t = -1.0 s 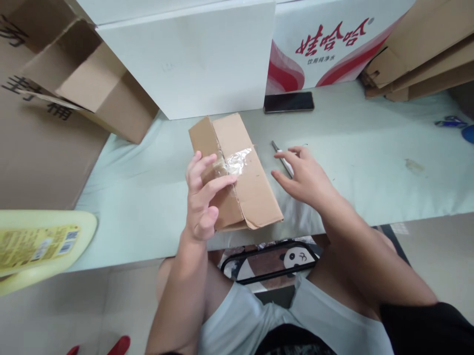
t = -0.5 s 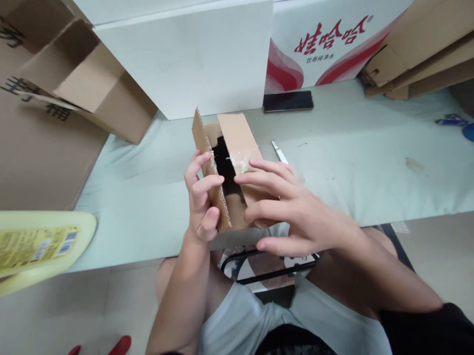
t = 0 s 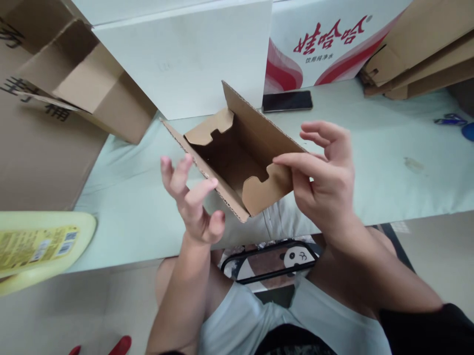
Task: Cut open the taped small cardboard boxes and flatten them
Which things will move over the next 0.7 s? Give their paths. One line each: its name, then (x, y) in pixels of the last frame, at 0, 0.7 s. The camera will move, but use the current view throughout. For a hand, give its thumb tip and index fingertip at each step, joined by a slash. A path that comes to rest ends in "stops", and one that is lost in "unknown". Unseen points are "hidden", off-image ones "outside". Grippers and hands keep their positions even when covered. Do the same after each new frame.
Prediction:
small taped cardboard box: (231, 158) (219, 180)
left hand: (221, 214)/(219, 185) (199, 232)/(201, 206)
right hand: (288, 164)/(274, 164) (271, 186)/(261, 179)

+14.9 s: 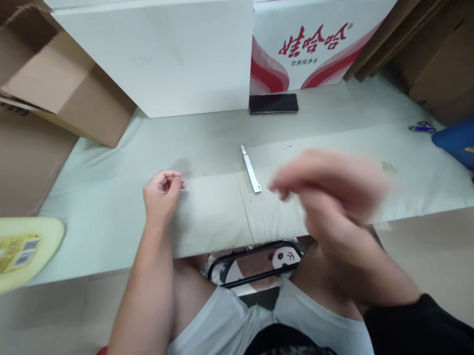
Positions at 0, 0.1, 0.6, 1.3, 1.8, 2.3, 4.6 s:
white utility knife: (251, 170) (251, 170) (251, 170) (251, 170) (253, 161) (256, 159) (318, 111)
small taped cardboard box with printed mark: (70, 87) (70, 87) (70, 87) (71, 79) (72, 80) (102, 111) (249, 151)
left hand: (178, 179)/(179, 178) (176, 179)/(177, 178) (121, 155)/(117, 146) (35, 125)/(22, 119) (33, 131)/(11, 114) (94, 128)/(101, 123) (184, 117)/(168, 95)
right hand: (259, 176)/(242, 174) (249, 178)/(239, 169) (246, 189)/(239, 173) (248, 188)/(239, 173) (249, 186)/(240, 174) (250, 179)/(244, 171) (280, 155)/(281, 109)

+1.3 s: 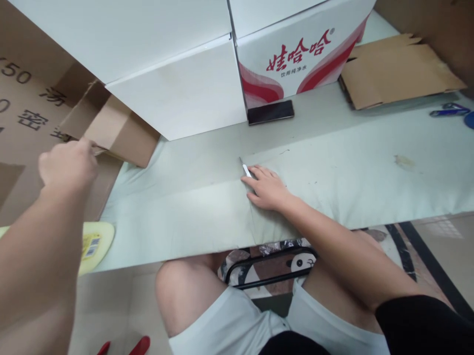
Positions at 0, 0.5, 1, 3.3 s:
white utility knife: (247, 171) (247, 169) (250, 167) (270, 128)
small taped cardboard box with printed mark: (115, 126) (116, 127) (132, 145) (238, 162)
left hand: (97, 160)/(90, 157) (96, 164)/(85, 155) (129, 158)/(134, 153) (183, 143)/(175, 125)
right hand: (249, 193)/(242, 180) (250, 192)/(242, 180) (250, 185)/(246, 177) (261, 164)/(256, 125)

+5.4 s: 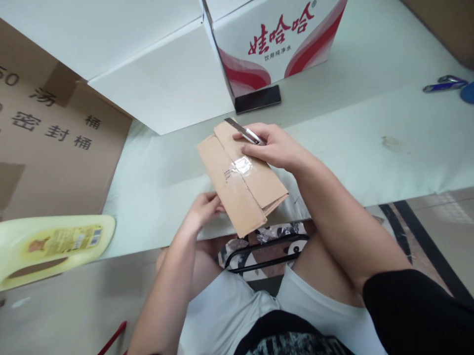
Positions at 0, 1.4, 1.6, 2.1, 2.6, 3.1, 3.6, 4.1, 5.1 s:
white utility knife: (246, 133) (287, 128) (283, 130) (276, 137) (274, 139) (270, 143) (262, 144) (262, 137) (269, 135)
left hand: (220, 190)/(218, 193) (231, 126)/(228, 143) stops
right hand: (241, 149)/(232, 139) (231, 119)/(241, 159) (229, 149)/(244, 160) (234, 152)/(242, 161) (233, 154)/(241, 162) (233, 158)/(241, 163) (234, 161)/(238, 165) (229, 155)/(234, 161) (233, 153)/(239, 160)

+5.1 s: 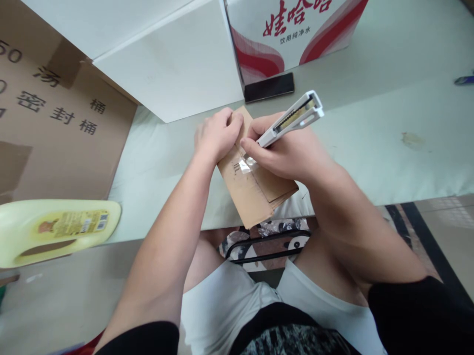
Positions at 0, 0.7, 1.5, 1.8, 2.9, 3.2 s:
white utility knife: (285, 123) (270, 132) (281, 136) (291, 135) (276, 139) (278, 139)
right hand: (245, 141)/(251, 149) (242, 149)/(246, 154) (244, 151)/(249, 154) (245, 150)/(252, 155) (242, 154)/(248, 159) (244, 153)/(248, 157)

